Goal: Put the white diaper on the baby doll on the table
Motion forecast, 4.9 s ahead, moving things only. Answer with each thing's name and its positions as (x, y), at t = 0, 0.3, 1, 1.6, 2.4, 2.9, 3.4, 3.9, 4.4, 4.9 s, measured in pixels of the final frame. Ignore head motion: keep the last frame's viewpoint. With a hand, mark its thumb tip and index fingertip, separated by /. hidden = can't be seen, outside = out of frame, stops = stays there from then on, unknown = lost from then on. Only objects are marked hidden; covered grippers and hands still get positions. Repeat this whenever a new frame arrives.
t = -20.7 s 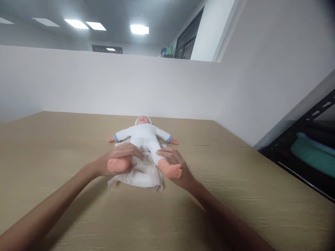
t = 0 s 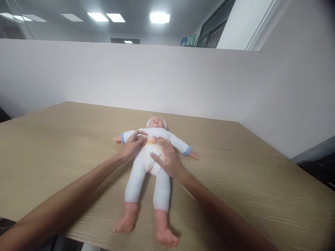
left hand: (148, 136)/(147, 135) (150, 137)/(149, 136) (154, 141)/(146, 140) (145, 145)/(142, 142) (147, 169)/(140, 168) (143, 168)/(142, 170) (145, 167)/(141, 167) (146, 167)/(141, 169) (145, 166)/(141, 162) (146, 163)/(137, 158)
right hand: (151, 153)/(152, 138) (151, 153)/(152, 137) (150, 153)/(152, 138) (165, 152)/(163, 144) (158, 178)/(161, 175) (157, 175)/(155, 173) (158, 171)/(164, 166) (157, 172)/(160, 170) (157, 169)/(161, 169) (156, 170)/(162, 173)

